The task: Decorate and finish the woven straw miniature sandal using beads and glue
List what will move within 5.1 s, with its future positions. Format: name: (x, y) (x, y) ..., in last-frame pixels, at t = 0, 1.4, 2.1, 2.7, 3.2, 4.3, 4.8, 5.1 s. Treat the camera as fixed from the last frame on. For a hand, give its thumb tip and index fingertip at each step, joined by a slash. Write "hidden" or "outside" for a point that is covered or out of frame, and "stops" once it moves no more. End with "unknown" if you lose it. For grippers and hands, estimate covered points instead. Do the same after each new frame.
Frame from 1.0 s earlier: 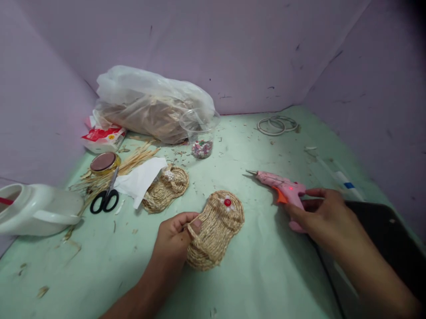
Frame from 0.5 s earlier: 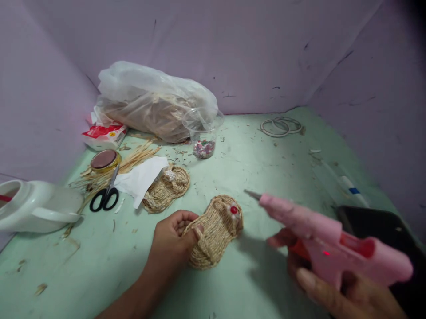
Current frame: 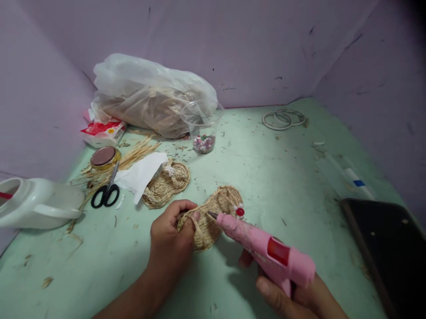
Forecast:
woven straw sandal with red bead: (210, 218) (213, 221) (215, 220) (214, 223) (215, 222) (218, 226) (217, 226) (214, 226)
pink hot glue gun: hidden (264, 254) (264, 255) (267, 254) (264, 251) (321, 221) (283, 190) (283, 190)
left hand: (196, 213)/(195, 210) (198, 221)/(204, 209) (199, 224)/(205, 209) (203, 217)/(195, 204) (201, 221)/(193, 209) (202, 223)/(196, 215) (190, 230)/(196, 212) (182, 231)/(199, 214)

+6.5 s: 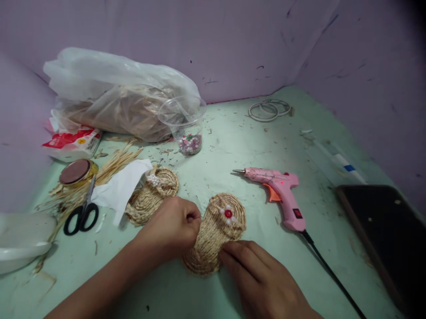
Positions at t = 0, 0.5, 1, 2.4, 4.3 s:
left hand: (197, 220)/(192, 235) (198, 223)/(193, 242) (197, 229)/(200, 250) (200, 226)/(202, 249) (188, 230)/(199, 230)
right hand: (236, 264)/(217, 257) (232, 254)/(213, 247) (230, 264)/(208, 240) (237, 274)/(208, 239) (244, 271)/(216, 240)

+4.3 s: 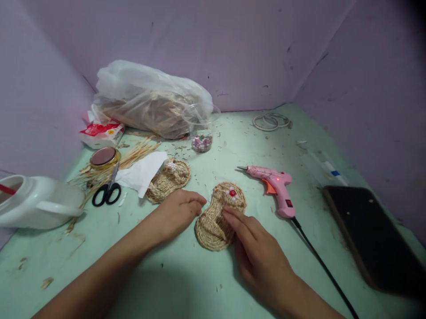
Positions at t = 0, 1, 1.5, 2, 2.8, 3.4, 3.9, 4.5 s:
woven straw sandal with red bead: (219, 216) (222, 211) (228, 208) (210, 216) (194, 201) (190, 198) (193, 199) (194, 199)
pink hot glue gun: (274, 182) (274, 182) (274, 182) (274, 182) (274, 182) (286, 186) (264, 199) (257, 204)
left hand: (199, 205)/(207, 209) (202, 241)/(213, 237) (230, 247)/(234, 248) (217, 219)/(215, 213) (207, 208)/(201, 223) (202, 204)/(198, 213) (200, 205)/(200, 218) (195, 208)/(199, 219)
right hand: (242, 243)/(222, 215) (239, 226)/(233, 229) (241, 231)/(256, 227) (234, 235)/(236, 213) (279, 199)/(276, 198) (269, 205)/(268, 207) (263, 217)/(252, 213) (256, 221)/(254, 225)

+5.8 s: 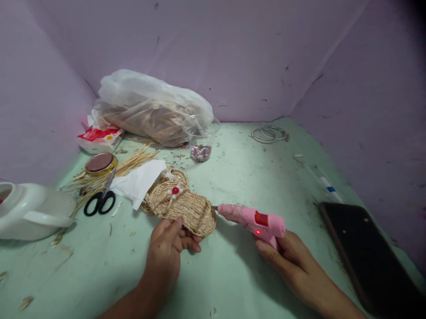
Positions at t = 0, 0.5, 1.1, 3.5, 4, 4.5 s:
woven straw sandal with red bead: (183, 208) (184, 208) (184, 208) (212, 222) (208, 215) (213, 229)
pink hot glue gun: (256, 223) (258, 223) (249, 234) (309, 206) (275, 203) (275, 203)
left hand: (187, 217)/(188, 224) (189, 220)/(186, 228) (190, 220)/(188, 227) (197, 221)/(189, 225) (209, 226)/(197, 239) unknown
right hand: (255, 242)/(257, 253) (260, 241)/(256, 243) (263, 254)/(245, 233) (300, 221)/(289, 217) (282, 228)/(284, 210) (246, 226)/(240, 217)

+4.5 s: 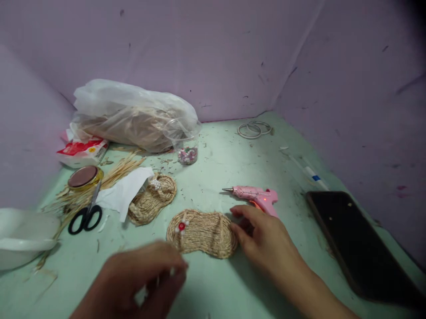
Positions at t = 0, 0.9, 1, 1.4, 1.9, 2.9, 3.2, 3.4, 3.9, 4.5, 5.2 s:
woven straw sandal with red bead: (202, 233) (209, 231) stops
right hand: (235, 226)/(228, 218) (233, 231)/(224, 224) (233, 231)/(224, 225) (232, 229)/(225, 227) (232, 230)/(221, 224) (231, 230)/(221, 222) (233, 231)/(224, 216) (233, 232)/(226, 224) (233, 231)/(230, 229) (234, 232)/(231, 228) (232, 230)/(221, 221)

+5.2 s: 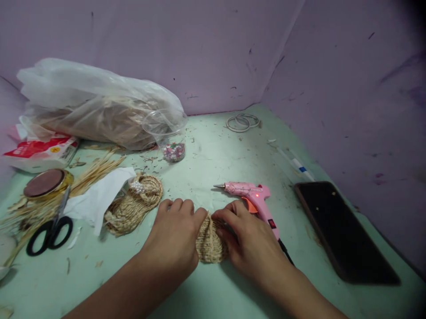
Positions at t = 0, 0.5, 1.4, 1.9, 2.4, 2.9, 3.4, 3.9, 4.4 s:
woven straw sandal with red bead: (202, 236) (202, 237) (187, 257) (202, 238) (207, 252) (214, 252) stops
pink hot glue gun: (254, 196) (254, 196) (254, 196) (254, 196) (254, 196) (251, 197) (262, 206) (254, 224) (255, 227)
left hand: (196, 235)/(203, 224) (194, 235)/(202, 224) (185, 218)/(175, 223) (179, 229)/(172, 242) (175, 219)/(177, 227) (196, 221)/(193, 231) (192, 220)/(190, 233) stops
right hand: (225, 230)/(212, 221) (224, 232)/(210, 218) (222, 268)/(217, 220) (225, 232)/(223, 203) (219, 247)/(214, 213) (250, 214)/(263, 212) (263, 227)/(259, 231) (263, 242)/(244, 227) (261, 245)/(245, 232)

